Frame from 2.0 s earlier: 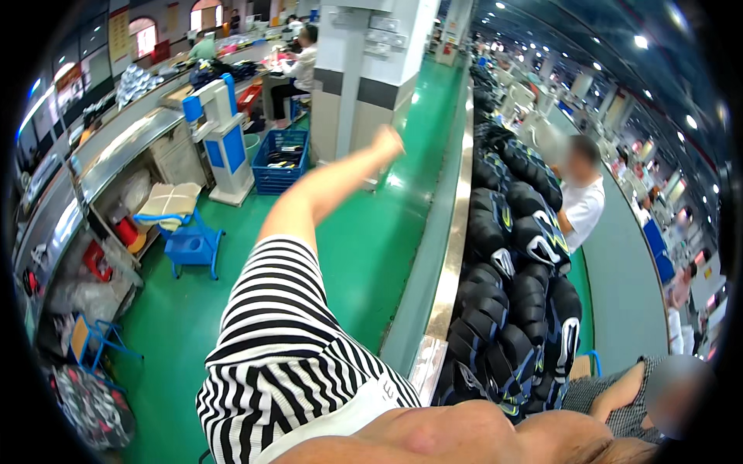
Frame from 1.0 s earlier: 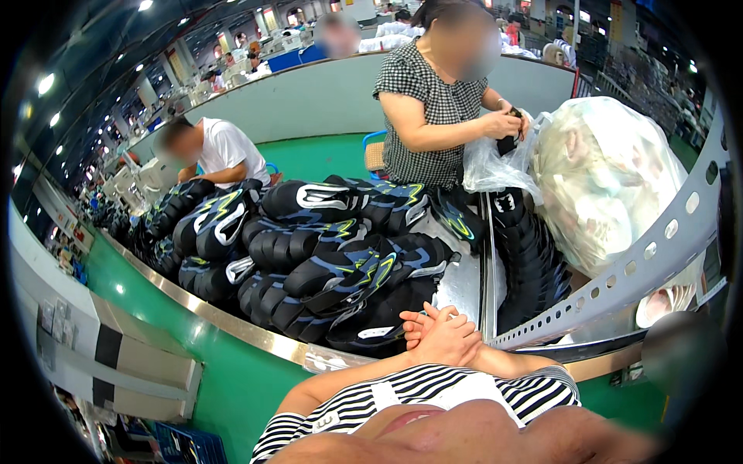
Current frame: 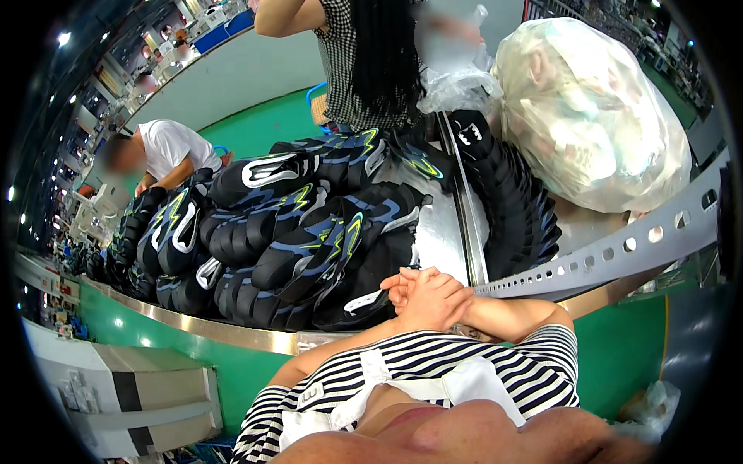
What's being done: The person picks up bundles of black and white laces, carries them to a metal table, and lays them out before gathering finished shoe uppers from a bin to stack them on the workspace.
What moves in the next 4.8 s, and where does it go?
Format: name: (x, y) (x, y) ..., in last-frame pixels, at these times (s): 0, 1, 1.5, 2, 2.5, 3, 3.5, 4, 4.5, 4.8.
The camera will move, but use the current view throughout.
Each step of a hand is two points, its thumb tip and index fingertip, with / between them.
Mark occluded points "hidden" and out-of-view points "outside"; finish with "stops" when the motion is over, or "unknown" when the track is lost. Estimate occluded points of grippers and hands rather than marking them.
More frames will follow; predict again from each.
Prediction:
bundle of black laces: (383, 52) (350, 94) (355, 158) (368, 250) (388, 256) (388, 267) (382, 274) (379, 278) (375, 282) (373, 285)
left hand: (464, 307)/(472, 291) (352, 26)/(315, 21) (342, 103)/(355, 106) (394, 261)/(394, 243) (413, 281)/(402, 249) (393, 308)/(347, 212) (402, 313)/(359, 223) (406, 319)/(386, 243) (408, 322)/(394, 250) (414, 327)/(399, 253)
right hand: (400, 270)/(380, 287) (393, 276)/(379, 284) (398, 296)/(384, 298) (413, 293)/(426, 216) (368, 280)/(373, 221) (371, 306)/(380, 244) (372, 325)/(375, 256) (374, 336)/(372, 266) (375, 339)/(377, 278) (375, 338)/(371, 280)

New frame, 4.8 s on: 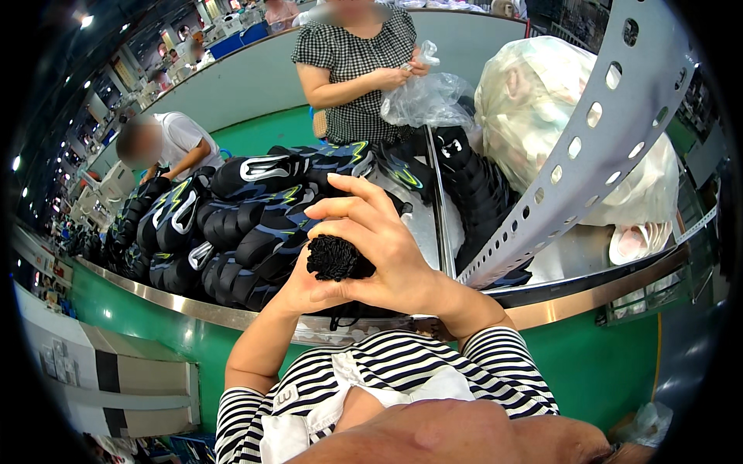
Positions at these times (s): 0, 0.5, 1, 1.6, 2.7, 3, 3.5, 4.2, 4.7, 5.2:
bundle of black laces: (339, 267) (340, 274) (347, 268) (290, 245) hidden hidden hidden (160, 255) (87, 286) (188, 343)
left hand: (363, 294)/(355, 229) (350, 305)/(359, 234) (365, 295)/(369, 243) (260, 191)/(261, 184) unknown
right hand: (320, 290)/(320, 235) (321, 307)/(319, 247) (325, 300)/(316, 241) (318, 254)/(312, 206) (308, 309)/(289, 290) (314, 339)/(315, 329) (257, 296)/(227, 282) (285, 363)/(272, 354) (274, 284)/(264, 289) (230, 188)/(216, 179)

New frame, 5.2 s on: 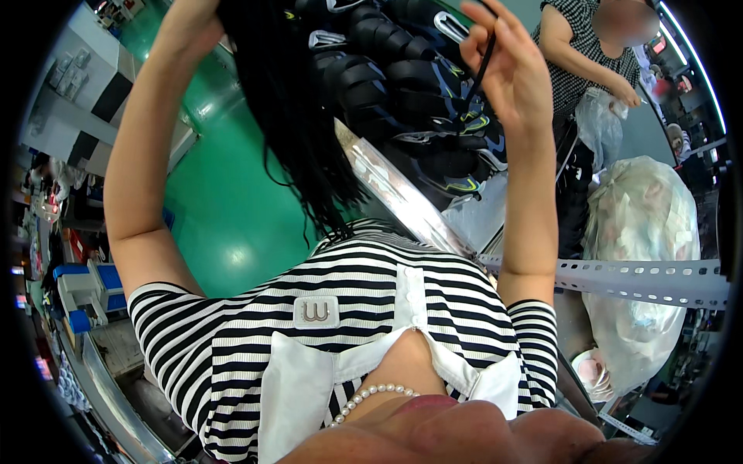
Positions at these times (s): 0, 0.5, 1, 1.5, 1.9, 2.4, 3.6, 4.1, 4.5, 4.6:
bundle of black laces: (284, 93) (260, 70) (252, 90) (232, 105) (147, 167) (64, 211) (85, 331) (114, 333) (116, 322) (113, 319)
left hand: outside outside outside outside (60, 113)/(62, 120) unknown
right hand: (505, 23)/(487, 2) (562, 38)/(551, 15) (512, 175)/(500, 159) (262, 159)/(264, 122) (262, 214)/(266, 184) (113, 218)/(90, 212) (218, 285)/(212, 277) (112, 205)/(111, 194) (78, 307)/(63, 294) (80, 297)/(66, 286)

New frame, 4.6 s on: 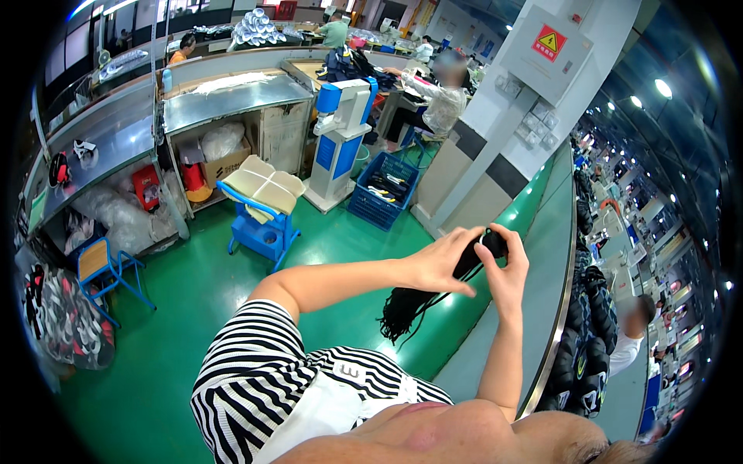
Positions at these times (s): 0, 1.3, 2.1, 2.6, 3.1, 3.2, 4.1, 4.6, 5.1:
bundle of black laces: (447, 278) (488, 281) (492, 306) (495, 298) (478, 363) (470, 391) (517, 393) (517, 362) (548, 392)
left hand: (469, 291)/(482, 229) (528, 223)/(524, 217) (575, 268)/(573, 266) (531, 194)/(524, 198) (503, 348)/(511, 343) (490, 390)/(502, 386) (546, 378)/(559, 368) (598, 336)/(602, 334) (598, 349)/(606, 336)
right hand: (482, 248)/(494, 229) (443, 355)/(448, 351) (403, 364)/(410, 354) (462, 407)/(456, 403) (486, 421)/(475, 416) (483, 417)/(474, 413) (498, 438)/(518, 433) (421, 404)/(433, 399) (477, 426)/(471, 420)

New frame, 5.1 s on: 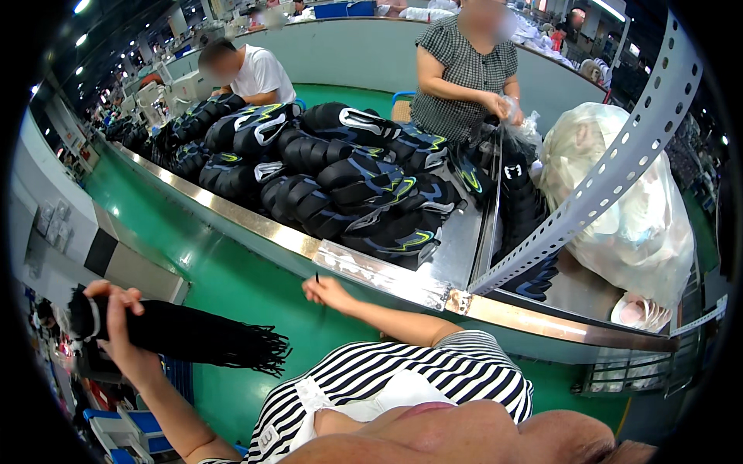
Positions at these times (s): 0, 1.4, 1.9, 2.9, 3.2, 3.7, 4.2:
bundle of black laces: (186, 331) (194, 328) (185, 347) (184, 347) (173, 351) (184, 353) (175, 395)
left hand: (116, 297)/(105, 279) (123, 309)/(111, 291) (101, 321)/(89, 307) (117, 332)/(109, 296) (102, 340)/(100, 308) (97, 351)/(97, 336) (93, 382)/(95, 383)
right hand: (307, 286)/(303, 292) (261, 356)/(249, 345) (288, 288)/(287, 292) (253, 271)/(245, 270) (259, 367)/(249, 350) (301, 368)/(293, 361) (289, 338)/(280, 342)

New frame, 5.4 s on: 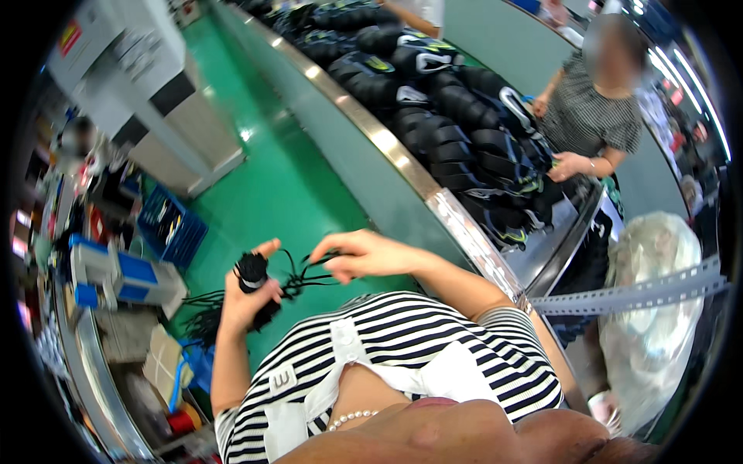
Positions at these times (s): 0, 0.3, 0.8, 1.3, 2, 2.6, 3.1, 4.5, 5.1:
bundle of black laces: (238, 304) (311, 288) (279, 283) (254, 238) (212, 257) (288, 296) (220, 308) (279, 211) (202, 213)
left hand: (275, 281)/(269, 244) (320, 303)/(317, 277) (292, 270)/(294, 243) (168, 192)/(168, 170) (193, 220)/(189, 201) (301, 275)/(297, 262) (226, 252)/(214, 244) (273, 220)/(239, 168) (169, 172)/(175, 163)
right hand: (333, 265)/(320, 261) (339, 285)/(324, 279) (370, 238)/(363, 221) (338, 285)/(339, 272) (352, 246)/(343, 235) (344, 248)/(333, 241) (295, 229)/(283, 216) (257, 179)/(245, 158) (259, 266)/(247, 247)

